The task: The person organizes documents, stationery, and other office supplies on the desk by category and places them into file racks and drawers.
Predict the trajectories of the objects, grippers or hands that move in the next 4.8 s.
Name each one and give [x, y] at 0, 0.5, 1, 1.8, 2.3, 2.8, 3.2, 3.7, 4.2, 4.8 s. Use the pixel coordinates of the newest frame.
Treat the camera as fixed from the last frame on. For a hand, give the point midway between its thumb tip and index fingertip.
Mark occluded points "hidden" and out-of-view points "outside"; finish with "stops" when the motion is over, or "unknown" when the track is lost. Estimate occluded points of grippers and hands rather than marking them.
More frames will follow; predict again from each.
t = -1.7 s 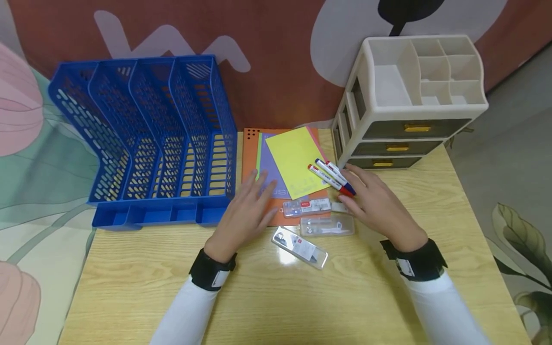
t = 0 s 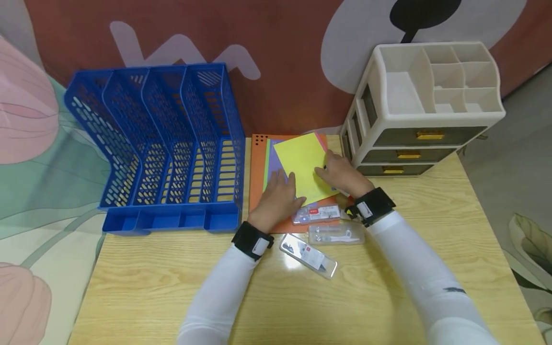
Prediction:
yellow notebook with pink spine: [305, 168] [305, 165] [303, 160] [303, 159] [293, 140] [276, 150] [270, 157] [258, 153] [242, 147] [197, 137]
left hand: [301, 186] [303, 193] [304, 190] [286, 171] [282, 152] [274, 148] [262, 153] [251, 156] [234, 158] [191, 150]
right hand: [325, 159] [326, 154] [326, 152] [315, 145] [312, 150] [291, 170] [280, 184] [304, 187] [333, 195] [340, 201]

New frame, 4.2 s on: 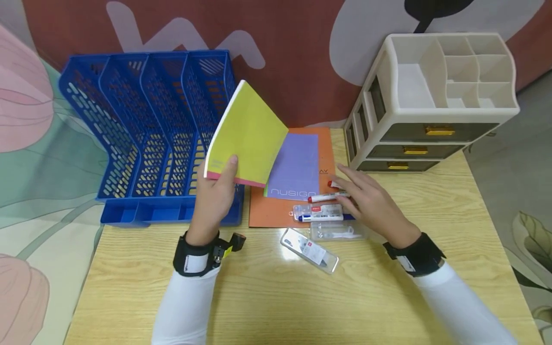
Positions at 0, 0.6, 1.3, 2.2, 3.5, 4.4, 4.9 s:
yellow notebook with pink spine: [247, 140] [201, 128] [153, 120] [205, 119] [222, 120] [228, 126] [229, 132]
left hand: [237, 150] [194, 142] [141, 127] [197, 121] [220, 117] [231, 118] [225, 125]
right hand: [337, 190] [344, 197] [364, 202] [378, 202] [389, 206] [382, 208] [366, 210]

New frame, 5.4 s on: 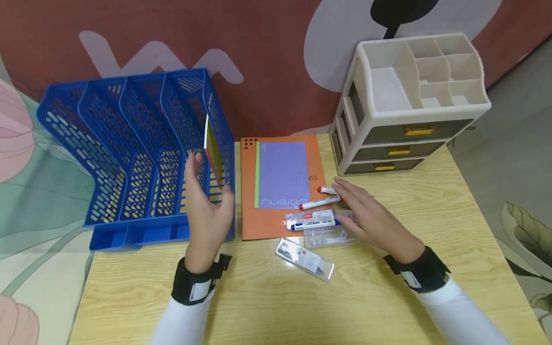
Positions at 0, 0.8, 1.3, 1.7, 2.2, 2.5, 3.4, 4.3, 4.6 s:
purple notebook with green spine: [282, 174] [282, 174] [282, 174] [281, 174] [282, 175] [282, 176] [278, 178] [273, 175] [270, 176]
left hand: [211, 170] [257, 184] [257, 173] [257, 169] [259, 167] [255, 165] [267, 168] [265, 170] [264, 172]
right hand: [338, 202] [319, 182] [312, 171] [305, 171] [307, 170] [309, 169] [307, 172] [298, 178] [297, 176]

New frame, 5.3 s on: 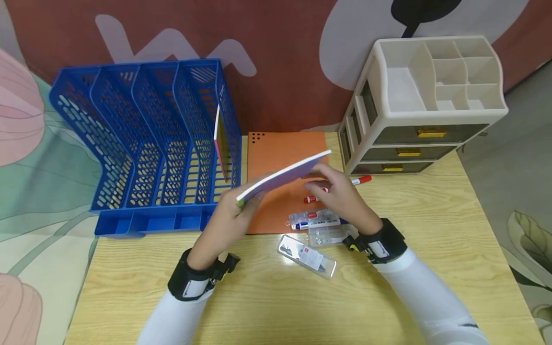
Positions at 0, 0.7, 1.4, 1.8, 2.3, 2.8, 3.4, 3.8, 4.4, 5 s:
purple notebook with green spine: [284, 179] [256, 185] [191, 176] [170, 170] [155, 164] [154, 147] [173, 134] [183, 128] [203, 129] [211, 131]
left hand: [271, 187] [246, 185] [187, 178] [164, 172] [149, 169] [150, 157] [172, 141] [184, 134] [206, 134] [216, 135]
right hand: [306, 180] [322, 189] [341, 196] [353, 196] [358, 203] [357, 206] [356, 213] stops

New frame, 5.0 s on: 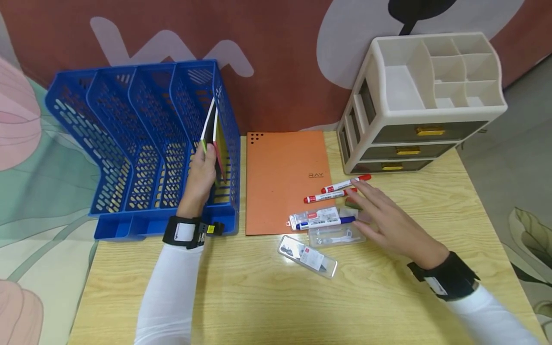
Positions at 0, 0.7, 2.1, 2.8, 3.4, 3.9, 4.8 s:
purple notebook with green spine: [209, 132] [216, 136] [216, 139] stops
left hand: [214, 137] [224, 138] [225, 143] [214, 152] [227, 172] [257, 178] [267, 173]
right hand: [354, 209] [353, 208] [346, 211] [348, 199] [339, 185] [328, 178] [321, 170]

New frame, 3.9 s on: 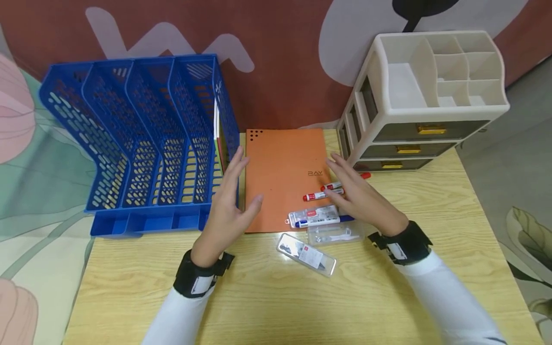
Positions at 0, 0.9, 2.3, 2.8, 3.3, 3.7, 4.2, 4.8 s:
orange folder: [287, 179] [287, 179] [288, 177] [289, 173] [288, 173] [286, 172] [282, 160] [287, 142]
left hand: [257, 176] [266, 170] [259, 167] [255, 163] [265, 164] [266, 165] [260, 160] [261, 158]
right hand: [328, 176] [321, 168] [328, 167] [330, 167] [329, 168] [329, 167] [318, 167] [319, 156]

